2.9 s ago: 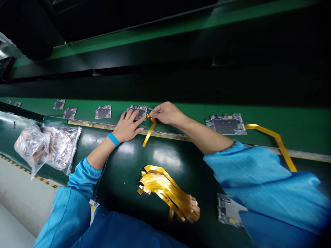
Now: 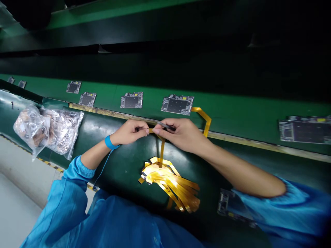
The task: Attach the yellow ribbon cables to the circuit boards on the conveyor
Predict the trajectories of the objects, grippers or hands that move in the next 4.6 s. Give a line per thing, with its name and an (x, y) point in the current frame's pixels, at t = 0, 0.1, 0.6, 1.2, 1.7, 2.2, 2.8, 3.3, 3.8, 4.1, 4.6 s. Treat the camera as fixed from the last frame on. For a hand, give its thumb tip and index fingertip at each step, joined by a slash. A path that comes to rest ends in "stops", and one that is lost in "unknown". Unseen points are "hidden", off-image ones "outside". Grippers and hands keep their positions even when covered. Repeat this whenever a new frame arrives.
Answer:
yellow ribbon cable: (163, 143) (161, 141) (162, 118) (170, 116) (177, 116) (184, 118) (196, 121) (200, 121) (207, 128) (213, 131) (221, 135)
thin grey pry tool: (167, 126) (165, 123) (167, 99) (167, 98) (175, 96) (174, 98) (180, 100) (182, 99) (186, 102) hidden hidden
left hand: (150, 132)/(145, 136) (147, 126)/(143, 131) (145, 103)/(144, 103) (143, 105)/(146, 106) (157, 104)/(153, 101) (149, 104)/(151, 107) (157, 121)/(162, 108) (163, 123)/(168, 108) (170, 123)/(175, 108) (173, 123)/(179, 108) (181, 123)/(189, 109)
right hand: (150, 129)/(155, 134) (149, 125)/(156, 131) (156, 102)/(158, 107) (159, 101)/(160, 104) (164, 101)/(165, 104) (164, 103)/(166, 104) (169, 104)/(171, 106) (173, 104)/(176, 107) (179, 105)/(179, 106) (185, 104)/(180, 105) (195, 106)/(192, 108)

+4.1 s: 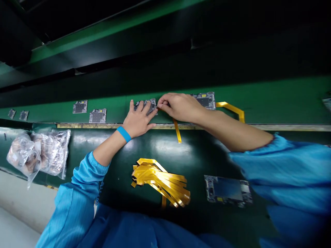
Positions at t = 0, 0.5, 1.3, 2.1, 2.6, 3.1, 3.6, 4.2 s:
yellow ribbon cable: (176, 126) (183, 128) (179, 118) stops
yellow ribbon cable: hidden hidden hidden (135, 132) (135, 129) (138, 129) (139, 128) (153, 128)
grey circuit board: (98, 116) (98, 116) (109, 117) (117, 116) (119, 116) (121, 116) (123, 116) (132, 116)
left hand: (154, 124)/(157, 109) (160, 122)/(164, 109) (115, 114)/(118, 112) (121, 118)/(122, 118) (122, 125)/(126, 120) (127, 129)/(129, 121) (132, 130)/(133, 120) (142, 132)/(143, 119)
right hand: (159, 105)/(157, 106) (167, 105)/(167, 107) (148, 160)/(153, 163) (131, 120)/(138, 123) (132, 117)/(134, 118) (136, 118)/(138, 119) (138, 117)/(140, 119) (148, 114)/(147, 114)

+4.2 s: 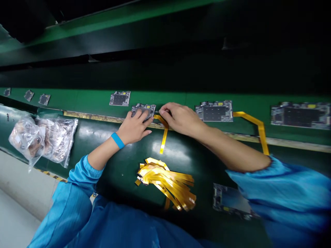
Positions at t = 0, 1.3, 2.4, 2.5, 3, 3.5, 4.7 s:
yellow ribbon cable: (166, 128) (194, 100) (238, 104) stops
yellow ribbon cable: hidden hidden hidden (154, 164) (175, 119) (178, 116) (188, 116)
grey circuit board: (143, 112) (174, 106) (312, 109) stops
thin grey pry tool: (158, 112) (209, 92) (156, 157) (159, 153) (181, 101) (180, 98) (181, 98)
left hand: (150, 131)/(152, 118) (130, 109)/(131, 103) (137, 114)/(139, 110) (138, 114)/(140, 111) (150, 106)/(149, 109) (158, 103)/(156, 104) (159, 119)/(165, 108)
right hand: (159, 113)/(158, 113) (195, 99)/(198, 97) (152, 160)/(155, 162) (150, 157)/(156, 159) (165, 103)/(170, 111) (170, 100)/(175, 107) (174, 102)/(177, 106)

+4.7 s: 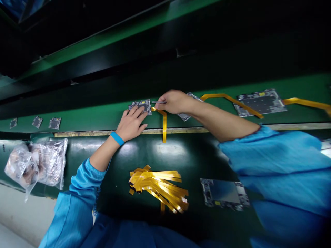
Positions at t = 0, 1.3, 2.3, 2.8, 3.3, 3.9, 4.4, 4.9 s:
yellow ribbon cable: (164, 118) (181, 125) (191, 121) stops
yellow ribbon cable: hidden hidden hidden hidden hidden (149, 170) (150, 152) (155, 125)
grey circuit board: (224, 194) (224, 194) (217, 180) (130, 126) (117, 112) (120, 112) (120, 112) (126, 110)
thin grey pry tool: (159, 103) hidden (233, 169) (167, 138) (161, 148) (153, 161) (156, 139) (159, 111)
left hand: (144, 125)/(147, 113) (161, 125)/(162, 116) (156, 143)/(160, 136) (130, 122)/(122, 127) (113, 106)/(109, 98) (127, 123)/(127, 122) (140, 141)/(134, 145) (130, 114)/(130, 117)
right hand: (154, 107)/(157, 110) (166, 104)/(164, 105) (216, 170)/(220, 168) (150, 142)/(155, 143) (148, 180)/(146, 180) (138, 165)/(144, 170) (139, 143)/(146, 144) (145, 114)/(151, 117)

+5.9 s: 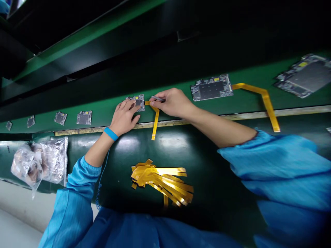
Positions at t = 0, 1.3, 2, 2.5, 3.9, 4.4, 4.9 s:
yellow ribbon cable: (157, 115) (165, 116) (177, 121) (188, 127) (201, 109) stops
grey circuit board: (134, 103) (139, 103) (147, 101) (154, 99) (171, 100) stops
thin grey pry tool: (158, 99) (165, 98) (171, 95) hidden (190, 114) (174, 134) (157, 154)
left hand: (137, 115)/(140, 107) (150, 125)/(154, 112) (158, 124)/(164, 111) (160, 123)/(164, 111) (141, 122)/(141, 118) (131, 133)/(132, 130) (133, 137)/(134, 138)
right hand: (149, 104)/(149, 104) (154, 104)/(156, 103) (164, 101)/(163, 98) (170, 113)/(166, 103) (175, 116)/(180, 118) (149, 170)/(148, 170) (143, 158)/(149, 162)

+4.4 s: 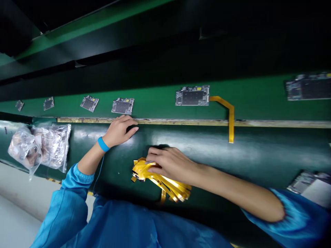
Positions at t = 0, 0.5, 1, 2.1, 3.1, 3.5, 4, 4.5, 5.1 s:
yellow ribbon cable: hidden (141, 152) (158, 148) (165, 120) (172, 120) (174, 120) (187, 121) (194, 125) (210, 120)
thin grey pry tool: (182, 133) (162, 152) (165, 137) (166, 107) (172, 105) (174, 105) (177, 102) hidden hidden
left hand: (136, 128)/(137, 126) (139, 132)/(139, 133) (147, 138)/(142, 142) (142, 109)/(144, 112) (152, 125)/(156, 118) (156, 127)/(161, 118) (160, 127)/(165, 119) (170, 125)/(175, 117) (141, 120)/(143, 117)
right hand: (149, 167)/(149, 166) (148, 153)/(152, 159) (150, 140)/(152, 140) (157, 110)/(159, 113) (163, 109)/(165, 112) (165, 109)/(168, 112) (177, 104)/(172, 105) (182, 106)/(179, 107) (150, 155)/(150, 160)

